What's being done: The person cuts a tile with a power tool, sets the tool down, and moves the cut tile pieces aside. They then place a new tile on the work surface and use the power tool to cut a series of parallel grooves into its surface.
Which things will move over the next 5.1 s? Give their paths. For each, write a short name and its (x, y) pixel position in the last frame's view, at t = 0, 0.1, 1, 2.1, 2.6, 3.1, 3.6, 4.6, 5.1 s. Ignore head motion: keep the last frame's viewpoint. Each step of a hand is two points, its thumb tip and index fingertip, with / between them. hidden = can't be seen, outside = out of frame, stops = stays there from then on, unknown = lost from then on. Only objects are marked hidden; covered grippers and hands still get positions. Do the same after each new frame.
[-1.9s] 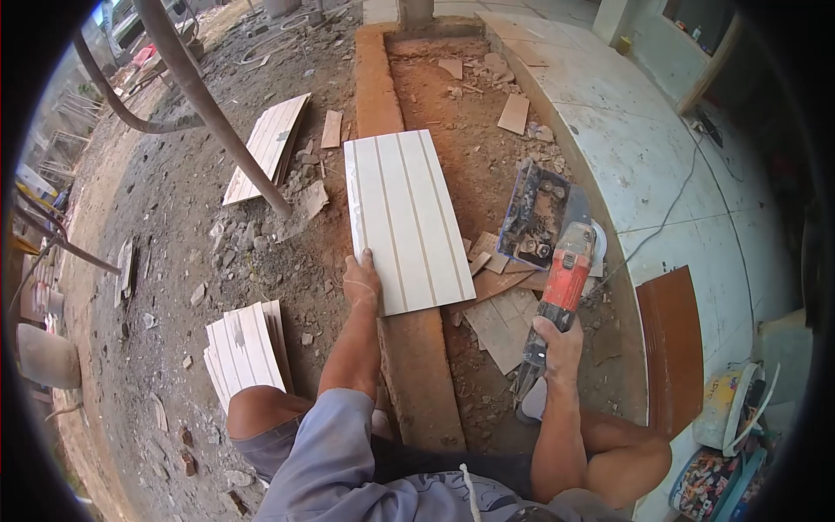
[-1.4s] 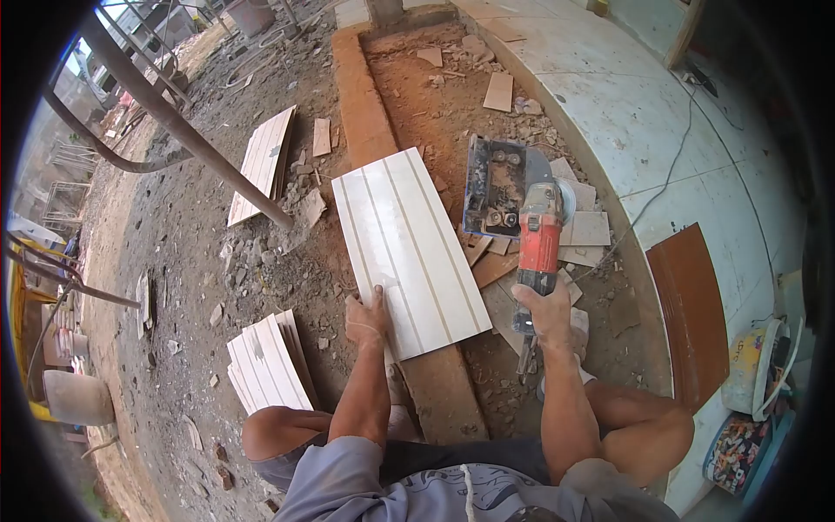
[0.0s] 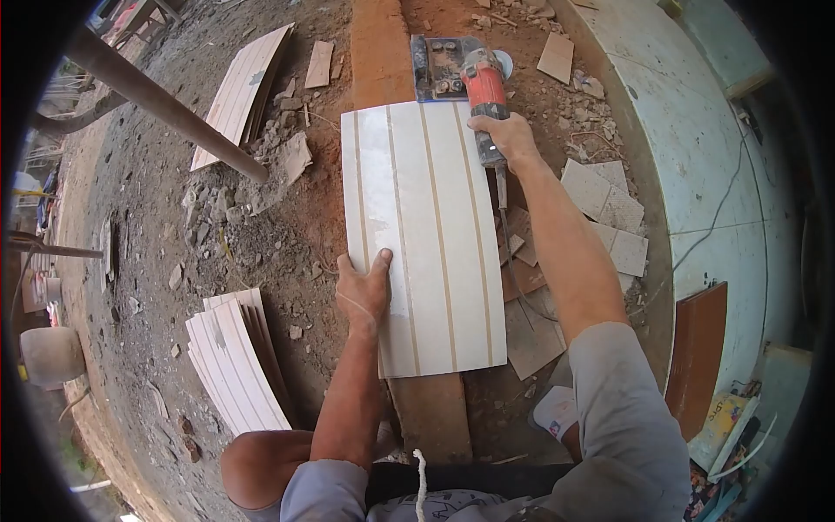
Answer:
red angle grinder with guide base: (483, 84) (483, 83) (476, 85) (472, 93) (472, 94) (467, 88) (465, 89) (468, 93) (470, 95)
right hand: (470, 123)/(486, 126) (471, 124)/(487, 127) (467, 121)/(479, 129) (460, 135)/(472, 140) (458, 134)/(470, 140) (454, 126)/(469, 130) (452, 126)/(466, 130) (455, 131)/(469, 135) (458, 135)/(472, 139)

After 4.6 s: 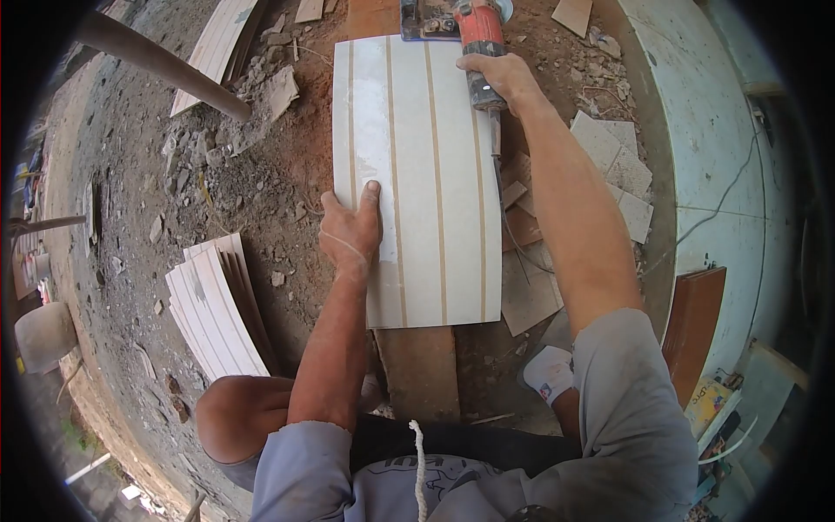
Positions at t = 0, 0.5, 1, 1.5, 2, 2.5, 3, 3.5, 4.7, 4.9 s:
red angle grinder with guide base: (479, 26) (480, 29) (481, 32) (483, 32) (482, 32) (482, 34) (482, 36) (485, 38) (484, 44) (486, 45)
right hand: (462, 64)/(476, 71) (464, 69)/(478, 76) (465, 72)/(479, 77) (465, 72)/(479, 79) (465, 74)/(479, 81) (464, 74)/(478, 81) (464, 76)/(479, 84) (467, 81)/(484, 89) (465, 92)/(487, 97) (465, 92)/(484, 99)

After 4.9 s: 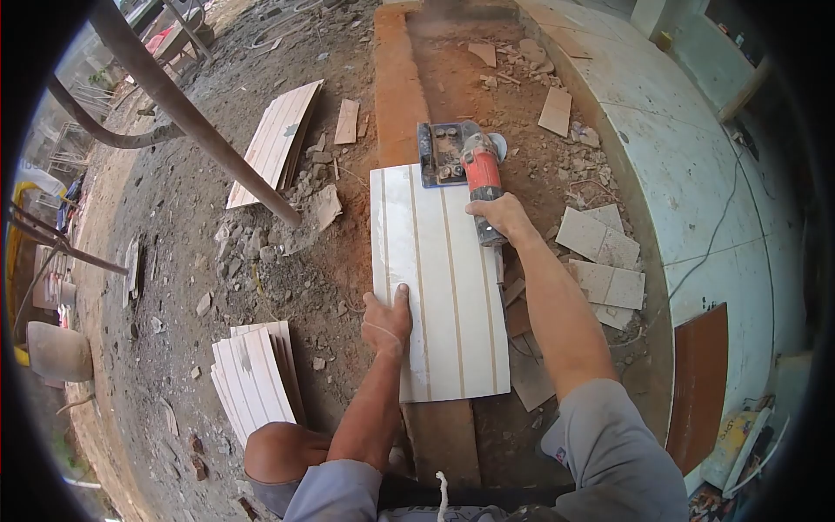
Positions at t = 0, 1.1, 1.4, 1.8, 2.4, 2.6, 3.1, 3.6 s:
red angle grinder with guide base: (481, 170) (483, 177) (483, 179) (483, 180) (483, 181) (484, 181) (485, 185) (491, 191)
right hand: (469, 211)/(485, 214) (471, 219)/(489, 221) (471, 220)/(488, 222) (471, 221)/(488, 223) (472, 222)/(488, 225) (471, 224)/(488, 226) (472, 227)/(490, 229) (479, 235)/(502, 226)

